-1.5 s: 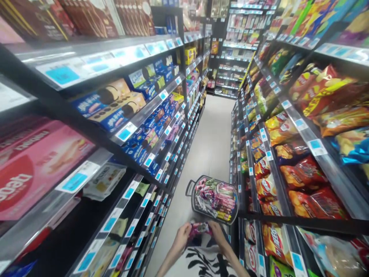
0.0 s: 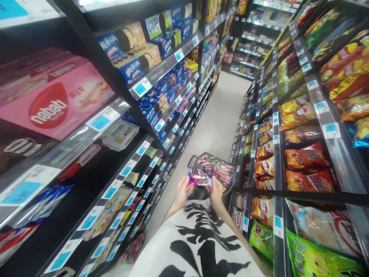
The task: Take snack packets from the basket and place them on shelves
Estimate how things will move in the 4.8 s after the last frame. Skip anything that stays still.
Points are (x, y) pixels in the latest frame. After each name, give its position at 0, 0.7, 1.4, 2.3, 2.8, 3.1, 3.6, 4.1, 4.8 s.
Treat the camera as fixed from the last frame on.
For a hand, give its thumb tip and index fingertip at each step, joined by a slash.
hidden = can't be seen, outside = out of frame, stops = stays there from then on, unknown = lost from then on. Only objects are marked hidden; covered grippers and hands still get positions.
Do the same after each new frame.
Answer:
purple cookie snack packet: (199, 181) (200, 180) (201, 180) (193, 184) (191, 179) (194, 192) (199, 179) stops
left hand: (189, 176)/(187, 184) (189, 176)/(187, 185) (190, 178)/(189, 174) (199, 189)/(192, 179) (190, 177)/(195, 176) (198, 182)/(203, 185) (191, 175)/(196, 172) (196, 180)/(193, 174) (195, 180)/(186, 176)
right hand: (212, 177)/(211, 186) (214, 174)/(211, 184) (213, 174)/(210, 185) (204, 181)/(201, 186) (203, 181)/(202, 189) (203, 184)/(200, 178) (208, 179)/(211, 180) (206, 182)/(208, 177) (204, 182)/(208, 179)

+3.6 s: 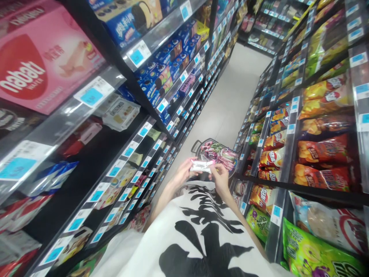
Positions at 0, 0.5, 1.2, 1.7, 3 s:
left hand: (194, 161)/(199, 158) (198, 167)/(196, 160) (197, 167)/(188, 161) (195, 167)/(188, 165) (196, 175)/(206, 177)
right hand: (211, 166)/(214, 168) (208, 169)/(211, 164) (206, 169)/(210, 167) (206, 168)/(210, 165) (210, 167)/(216, 160)

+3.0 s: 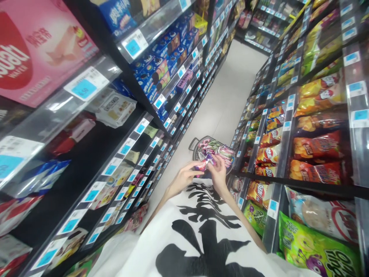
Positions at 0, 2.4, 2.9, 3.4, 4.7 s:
purple cookie snack packet: (205, 163) hidden (161, 158) hidden hidden
right hand: (210, 164)/(215, 157) (208, 189)/(217, 192) (209, 186)/(217, 190) (210, 186)/(217, 190) (212, 158)/(215, 161)

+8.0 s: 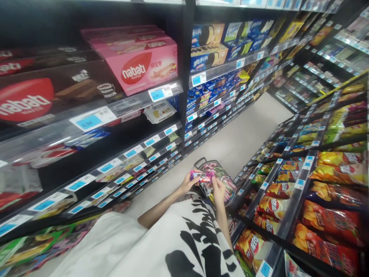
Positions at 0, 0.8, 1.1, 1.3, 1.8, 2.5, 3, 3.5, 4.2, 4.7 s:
purple cookie snack packet: (202, 176) (203, 174) (199, 175) (200, 176) (201, 175) (200, 174) (199, 171) (196, 173) (201, 177) (214, 182)
left hand: (200, 177)/(202, 173) (203, 180)/(202, 171) (202, 178)/(202, 172) (194, 168)/(201, 171) (193, 167)/(200, 170) (193, 166)/(200, 169) (192, 164)/(198, 166) (191, 168)/(196, 168) (199, 178)/(203, 176) (202, 179)/(205, 178)
right hand: (212, 178)/(209, 182) (212, 179)/(209, 180) (207, 180)/(207, 183) (209, 178)/(207, 181) (210, 178)/(207, 181) (208, 176)/(206, 179) (207, 173)/(206, 176) (205, 177)/(205, 176) (199, 182)/(204, 170) (219, 180)/(206, 173)

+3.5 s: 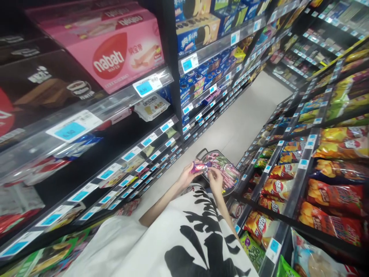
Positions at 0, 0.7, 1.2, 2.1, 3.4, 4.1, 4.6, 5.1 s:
purple cookie snack packet: (200, 167) (205, 171) (219, 175) (221, 174) (213, 170) (196, 169) (186, 175) (172, 160)
left hand: (194, 163)/(199, 162) (203, 172)/(207, 170) (207, 174)/(209, 172) (215, 187)/(215, 170) (206, 170)/(203, 162) (196, 168)/(191, 168) (187, 178)/(184, 175) (172, 161)/(173, 160)
right hand: (209, 170)/(209, 169) (204, 176)/(208, 163) (224, 172)/(210, 166) (220, 180)/(219, 166) (213, 173)/(223, 166) (205, 190)/(206, 189) unknown

